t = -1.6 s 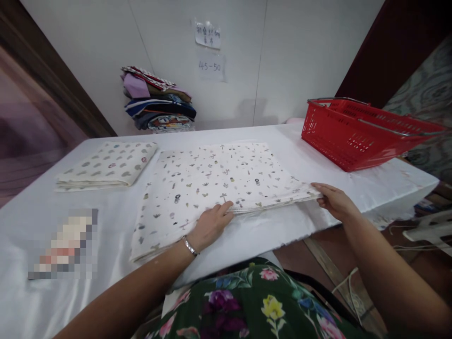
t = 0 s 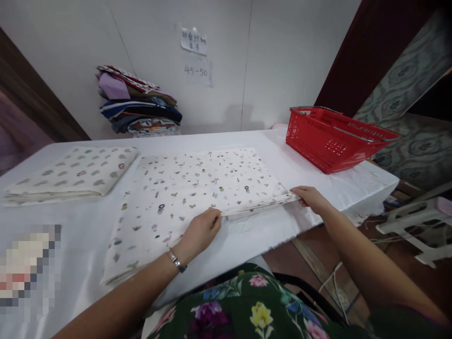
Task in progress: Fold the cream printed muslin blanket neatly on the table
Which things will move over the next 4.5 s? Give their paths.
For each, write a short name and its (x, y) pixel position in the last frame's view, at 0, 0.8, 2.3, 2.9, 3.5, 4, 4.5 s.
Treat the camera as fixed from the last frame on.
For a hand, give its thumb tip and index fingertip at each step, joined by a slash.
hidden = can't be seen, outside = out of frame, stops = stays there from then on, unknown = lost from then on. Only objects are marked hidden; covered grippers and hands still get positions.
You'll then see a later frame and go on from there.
cream printed muslin blanket: (202, 189) (205, 193) (205, 195) (214, 194) (210, 198) (208, 198) (204, 197)
left hand: (219, 218)/(222, 220) (225, 242)/(226, 243) (222, 233)/(227, 233) (110, 279)/(117, 262) (107, 292)/(113, 277) (92, 299)/(109, 283) (101, 266)/(121, 246)
right hand: (290, 190)/(290, 193) (299, 205)/(297, 205) (252, 227)/(247, 229) (250, 243)/(240, 238) (240, 245)/(234, 240) unknown

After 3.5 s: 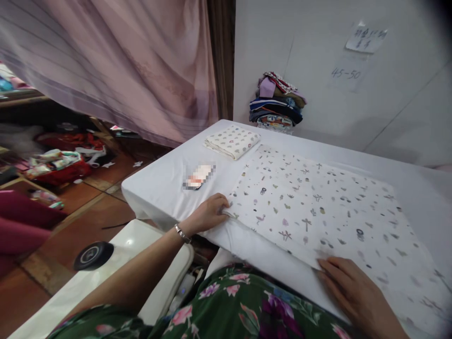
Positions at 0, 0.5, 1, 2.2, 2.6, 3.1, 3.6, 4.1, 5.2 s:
cream printed muslin blanket: (318, 207) (314, 205) (310, 202) (303, 207) (300, 207) (294, 206) stops
left hand: (225, 215)/(230, 210) (218, 212)/(225, 211) (229, 199)/(239, 194) (257, 183)/(253, 170) (258, 176)/(252, 165) (273, 157)/(266, 150) (272, 149)/(271, 148) (280, 148)/(279, 149) (286, 151)/(283, 150)

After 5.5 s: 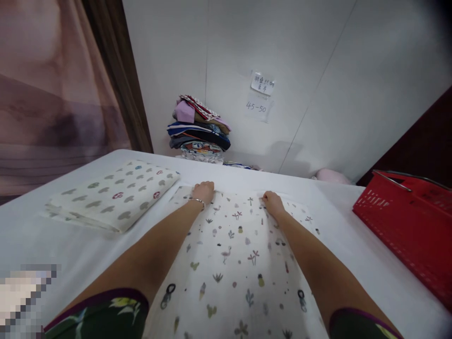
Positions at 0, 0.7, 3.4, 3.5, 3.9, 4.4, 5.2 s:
cream printed muslin blanket: (234, 271) (234, 269) (247, 296) (247, 298) (245, 285) (246, 299) (249, 337)
left hand: (217, 192)/(212, 188) (211, 202)/(205, 191) outside/(77, 338) outside/(75, 338) outside outside outside
right hand: (265, 198)/(263, 199) (271, 209)/(275, 202) unknown

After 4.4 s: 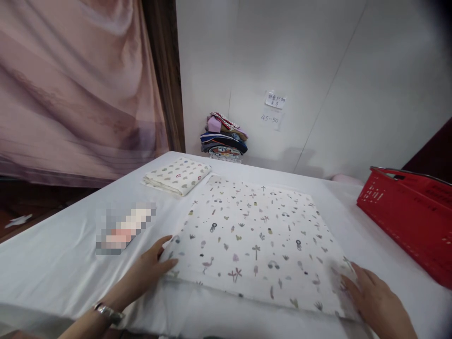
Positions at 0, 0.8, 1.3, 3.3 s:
left hand: (176, 256)/(171, 237) (175, 240)/(176, 231) (173, 242)/(178, 230) unknown
right hand: (349, 282)/(343, 270) (166, 267)/(174, 247) (181, 254)/(176, 237) (169, 290)/(165, 263)

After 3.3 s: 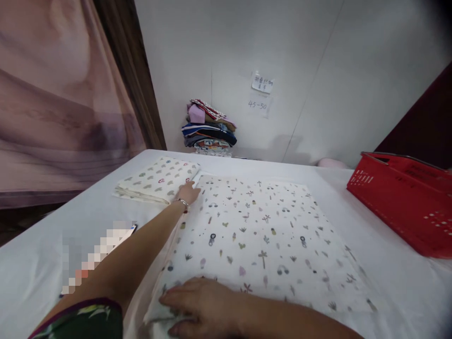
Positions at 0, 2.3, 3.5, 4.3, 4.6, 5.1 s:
cream printed muslin blanket: (257, 234) (250, 224) (260, 236) (262, 236) (266, 239) (266, 243)
right hand: (170, 338)/(159, 302) (375, 286)/(381, 293) (380, 289)/(374, 278) unknown

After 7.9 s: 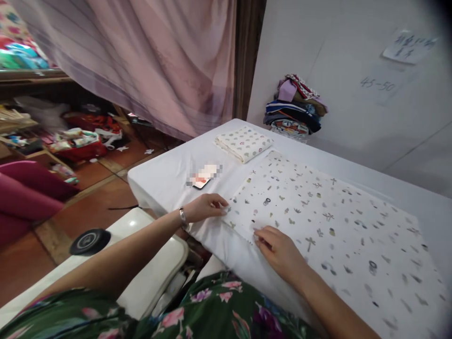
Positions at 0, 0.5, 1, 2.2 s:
left hand: (226, 214)/(227, 207) (222, 217)/(225, 217) (224, 221)/(226, 221) (219, 219)/(222, 220)
right hand: (260, 241)/(254, 241) (254, 242)/(252, 242) (249, 243)/(250, 241) (254, 242)/(251, 244)

